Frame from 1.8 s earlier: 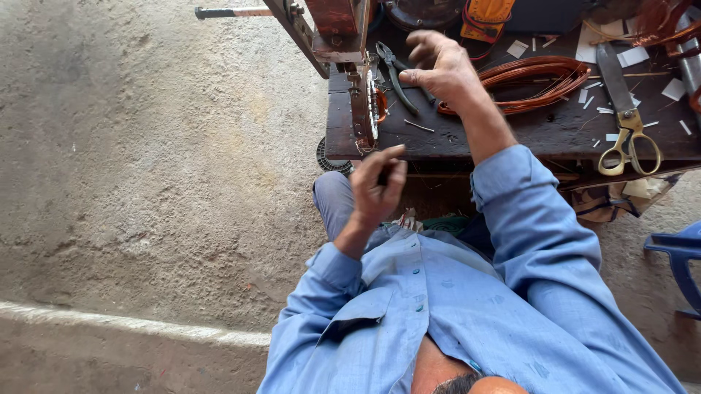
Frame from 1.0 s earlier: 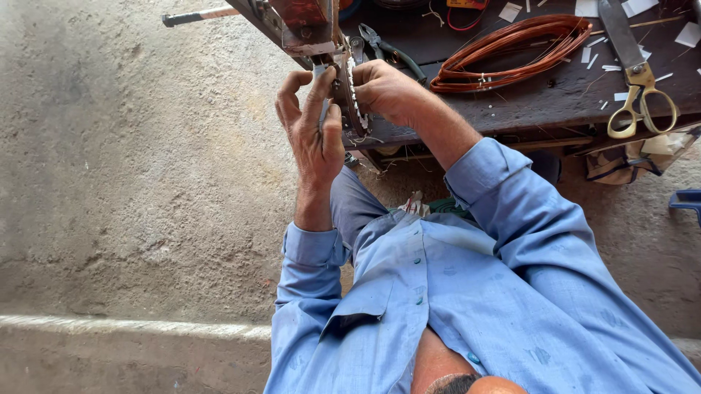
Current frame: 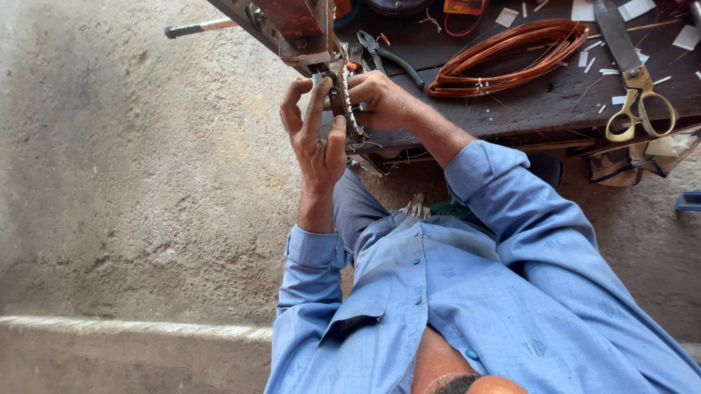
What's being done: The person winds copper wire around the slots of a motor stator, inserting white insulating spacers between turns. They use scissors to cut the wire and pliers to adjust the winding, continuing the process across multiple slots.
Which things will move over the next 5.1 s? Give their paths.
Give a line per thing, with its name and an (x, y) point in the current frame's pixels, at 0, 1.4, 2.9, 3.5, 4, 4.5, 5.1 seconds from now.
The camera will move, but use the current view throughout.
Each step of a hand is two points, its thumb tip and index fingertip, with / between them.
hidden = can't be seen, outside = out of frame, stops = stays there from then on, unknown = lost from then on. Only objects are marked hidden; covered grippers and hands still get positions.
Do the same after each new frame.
copper wire coil: (510, 58) (510, 58) (480, 74) (510, 85) (555, 56) (499, 78) (523, 71)
left hand: (338, 122)/(326, 83) (348, 193)/(343, 178) (437, 88)/(425, 58) (431, 84)/(439, 48) (473, 47)/(483, 23) (404, 78)/(407, 38) (412, 200)/(420, 194)
right hand: (347, 121)/(329, 108) (393, 48)/(389, 36) (454, 108)/(457, 101) (614, 77)/(626, 64) (540, 121)/(545, 118) (455, 125)/(469, 110) (458, 99)/(462, 91)

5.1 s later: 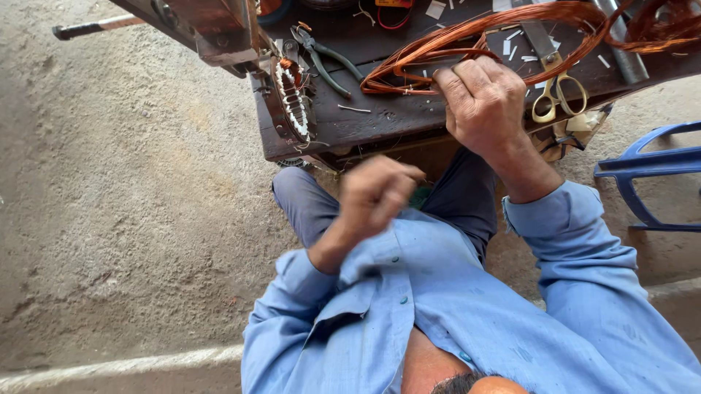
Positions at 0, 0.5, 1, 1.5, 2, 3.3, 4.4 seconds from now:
copper wire coil: (515, 42) (478, 71) (474, 75) (495, 99) (448, 113) (447, 97) (404, 107)
left hand: (405, 184)/(413, 177) (399, 119)/(410, 111) (395, 127)/(411, 128) (421, 145)/(428, 147) (382, 149)/(397, 153) (344, 142)/(361, 156) (331, 142)/(350, 149)
right hand: (439, 84)/(443, 76) (427, 116)/(422, 104) (428, 138)/(428, 122) (390, 140)/(396, 129) (471, 23)/(465, 29) (385, 130)/(369, 123) (369, 164)/(362, 155)

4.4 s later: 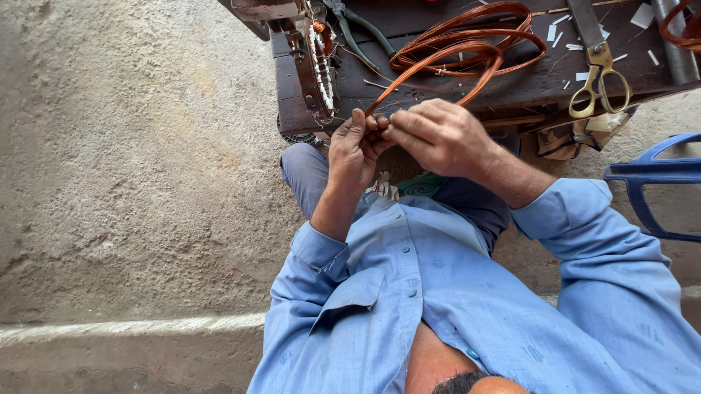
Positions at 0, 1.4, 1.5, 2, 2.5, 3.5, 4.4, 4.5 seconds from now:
copper wire coil: (440, 79) (426, 96) (430, 93) (439, 92) (448, 87) (422, 66) (416, 60) (416, 60)
left hand: (352, 113)/(372, 124) (342, 128)/(358, 141) (342, 128)/(358, 141) (343, 130)/(360, 142) (351, 130)/(367, 140) (315, 138)/(315, 128) (303, 96)/(317, 83) (302, 96)/(312, 85)
right hand: (395, 141)/(389, 130) (487, 87)/(484, 62) (416, 135)/(417, 122) (391, 146)/(387, 135) (401, 135)/(405, 138) (354, 98)/(363, 89) (345, 96)/(348, 83) (343, 97)/(346, 83)

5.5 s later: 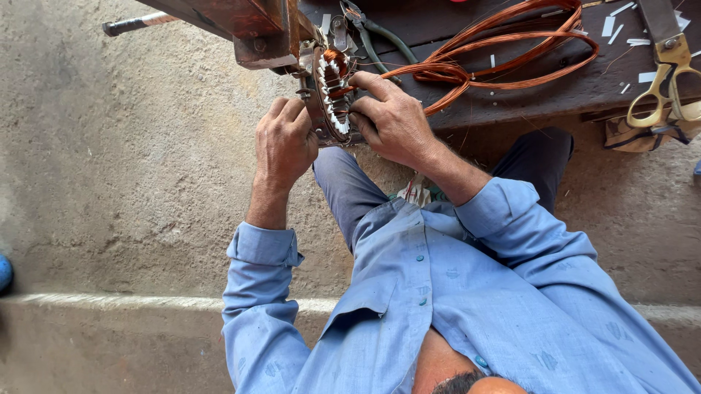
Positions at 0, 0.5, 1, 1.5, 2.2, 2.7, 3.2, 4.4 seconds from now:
copper wire coil: (425, 85) (428, 88) (419, 90) (430, 88) (443, 98) (442, 95) (443, 101) (435, 89)
left hand: (308, 127)/(311, 117) (322, 123)/(325, 115) (318, 129)/(317, 130) (327, 121)/(323, 114) (333, 121)/(328, 117) (334, 119)/(329, 113) (327, 119)/(330, 106) (335, 118)/(334, 104)
right hand: (352, 119)/(355, 109) (357, 126)/(358, 115) (356, 131)/(354, 125) (361, 112)/(364, 96) (368, 105)/(373, 98) (356, 107)/(353, 96) (366, 104)/(364, 97) (363, 131)/(359, 104)

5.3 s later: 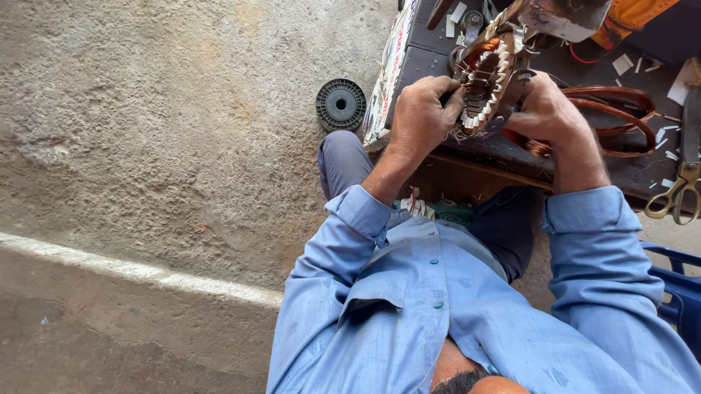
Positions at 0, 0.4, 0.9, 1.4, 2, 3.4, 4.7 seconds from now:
copper wire coil: (535, 137) (531, 138) (521, 139) (520, 141) (540, 144) (519, 129) (519, 129)
left hand: (464, 90)/(459, 85) (466, 92)/(465, 88) (467, 95)/(471, 85) (463, 98)/(469, 89) (451, 106)/(457, 95) (566, 226)/(564, 221) (636, 179)/(634, 176)
right hand: (489, 119)/(485, 98) (485, 112)/(487, 95) (483, 115)/(489, 99) (480, 116)/(482, 100) (474, 139)/(489, 122) outside (660, 203)/(687, 197)

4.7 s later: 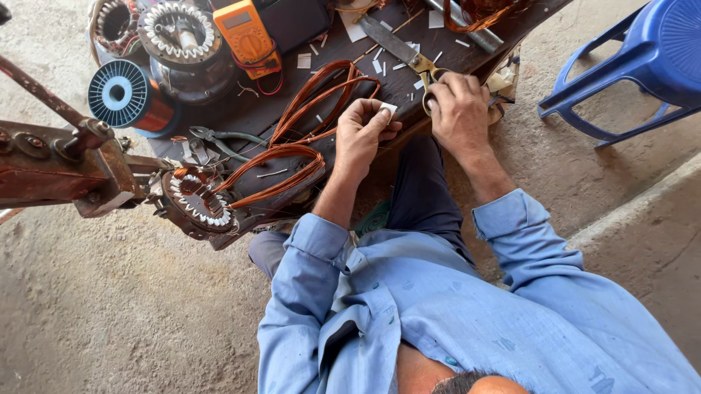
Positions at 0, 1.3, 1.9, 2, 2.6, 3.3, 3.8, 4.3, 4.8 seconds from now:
brass-handled scissors: (422, 66) (435, 143) (437, 142) (437, 142) (443, 140) (433, 142) (433, 141) (433, 141) (437, 138)
white insulating paper piece: (388, 109) (413, 95) (415, 94) (415, 94) (412, 92) (414, 89) (414, 90) (414, 89) (419, 94)
left hand: (387, 109)/(388, 105) (417, 98)/(415, 87) (418, 98)/(417, 85) (420, 97)/(418, 84) (416, 94)/(409, 81) (417, 92)/(414, 77) (417, 93)/(415, 79) (418, 93)/(415, 78) (422, 99)/(421, 86)
right hand: (428, 100)/(431, 81) (424, 179)/(434, 179) (426, 178)/(440, 182) (426, 177)/(440, 183) (435, 175)/(436, 177) (426, 178)/(426, 180) (424, 178)/(429, 179) (423, 178)/(435, 182) (426, 172)/(434, 176)

